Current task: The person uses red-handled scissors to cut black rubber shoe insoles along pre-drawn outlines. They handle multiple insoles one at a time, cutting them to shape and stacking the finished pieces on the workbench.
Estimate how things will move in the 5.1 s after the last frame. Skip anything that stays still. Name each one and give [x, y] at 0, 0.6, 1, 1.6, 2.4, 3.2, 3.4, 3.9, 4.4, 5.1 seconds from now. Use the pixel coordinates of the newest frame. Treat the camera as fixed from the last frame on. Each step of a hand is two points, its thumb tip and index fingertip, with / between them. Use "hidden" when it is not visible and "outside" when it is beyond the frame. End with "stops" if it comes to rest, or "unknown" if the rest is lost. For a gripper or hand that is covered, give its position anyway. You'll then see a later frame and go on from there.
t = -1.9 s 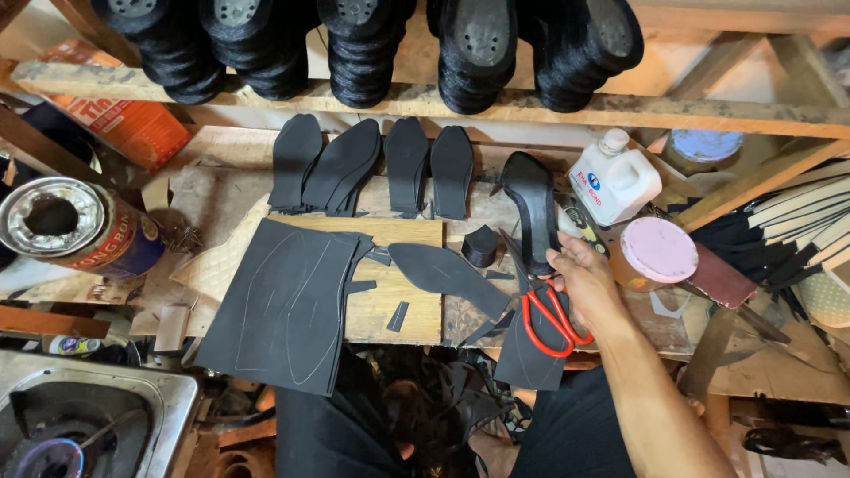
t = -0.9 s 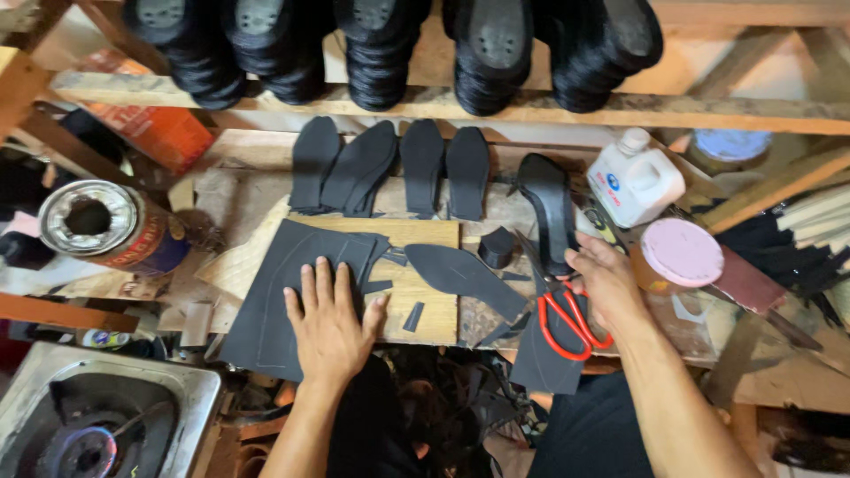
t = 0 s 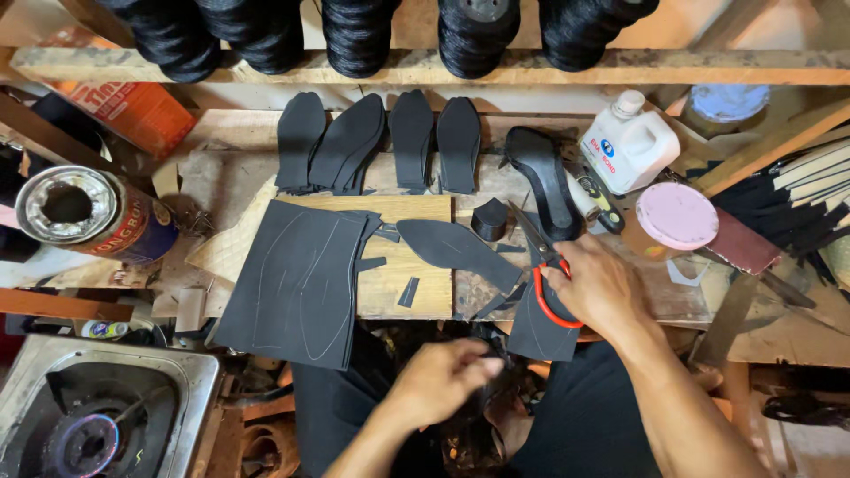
red-handled scissors: [546, 263] [604, 247] [524, 371] [505, 321] [493, 362] [493, 366] [494, 367] [505, 374] [504, 378] [508, 383]
black rubber piece with one insole outline: [542, 327] [482, 305] [434, 369] [440, 316] [381, 228] [390, 240] [390, 239] [395, 243] [406, 258] [413, 271]
left hand: [493, 368]/[480, 355] [448, 323]/[449, 314] [413, 316]/[420, 310] [444, 375]/[436, 320] [402, 283]/[386, 237] [411, 293]/[394, 243] [412, 293]/[391, 241] [418, 296]/[399, 244] [425, 310]/[408, 259] [437, 322]/[420, 272]
right hand: [548, 274]/[560, 244] [623, 277]/[608, 254] [509, 369]/[501, 361] [479, 357]/[488, 350] [481, 392]/[481, 374] [485, 397]/[483, 382] [484, 394]/[495, 395] [496, 398]/[515, 403] [492, 403]/[499, 403] [497, 412]/[517, 414]

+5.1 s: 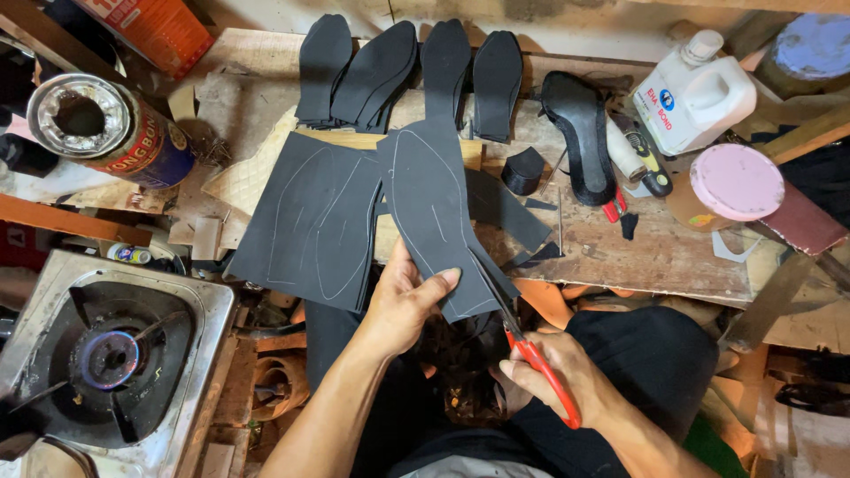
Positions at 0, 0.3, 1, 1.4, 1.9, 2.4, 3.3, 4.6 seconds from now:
red-handled scissors: [521, 343] [520, 341] [527, 343] [533, 350] [537, 361] [531, 374] [532, 385] [517, 311]
black rubber piece with one insole outline: [434, 220] [434, 225] [455, 243] [456, 249] [452, 254] [456, 258] [458, 271] [465, 285]
left hand: [456, 274]/[442, 221] [447, 267]/[433, 211] [465, 286]/[453, 233] [458, 279]/[448, 234] [460, 284]/[446, 243] [465, 285]/[451, 242] [456, 270]/[445, 233] [456, 245]/[448, 204]
right hand: [507, 369]/[527, 373] [510, 369]/[523, 377] [514, 375]/[528, 379] [512, 369]/[513, 367] [511, 371]/[515, 377] [495, 371]/[502, 377] [496, 349]/[496, 363] [502, 336]/[489, 331]

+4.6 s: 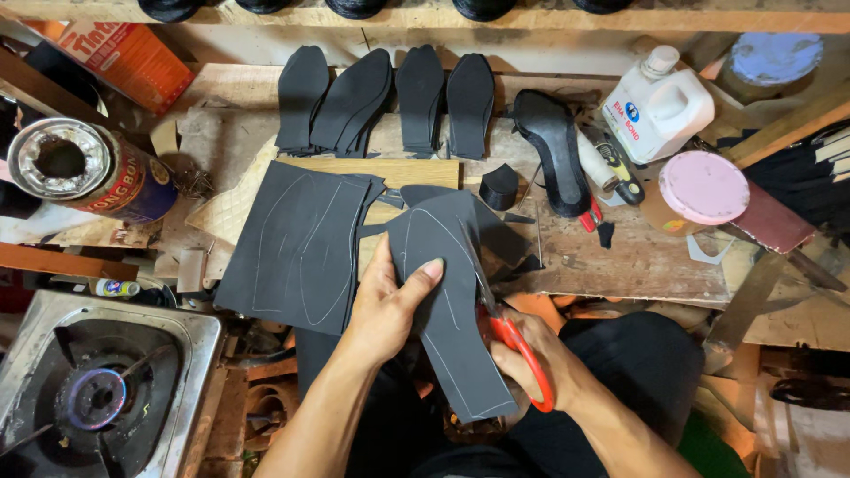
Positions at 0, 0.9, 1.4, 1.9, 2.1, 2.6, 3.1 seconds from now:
red-handled scissors: [502, 325] [506, 331] [509, 338] [507, 317] [509, 314] [510, 301] [511, 303]
black rubber piece with one insole outline: [448, 303] [445, 321] [447, 336] [448, 331] [445, 327] [443, 321] [437, 335]
left hand: [436, 264]/[427, 223] [441, 281]/[440, 236] [447, 296]/[447, 252] [452, 289]/[454, 240] [452, 284]/[458, 237] [458, 280]/[468, 231] [456, 293]/[472, 247]
right hand: [488, 351]/[476, 346] [490, 357]/[499, 364] [494, 365]/[506, 377] [493, 340]/[482, 331] [493, 336]/[507, 350] [493, 324]/[505, 335] [495, 329]/[521, 345]

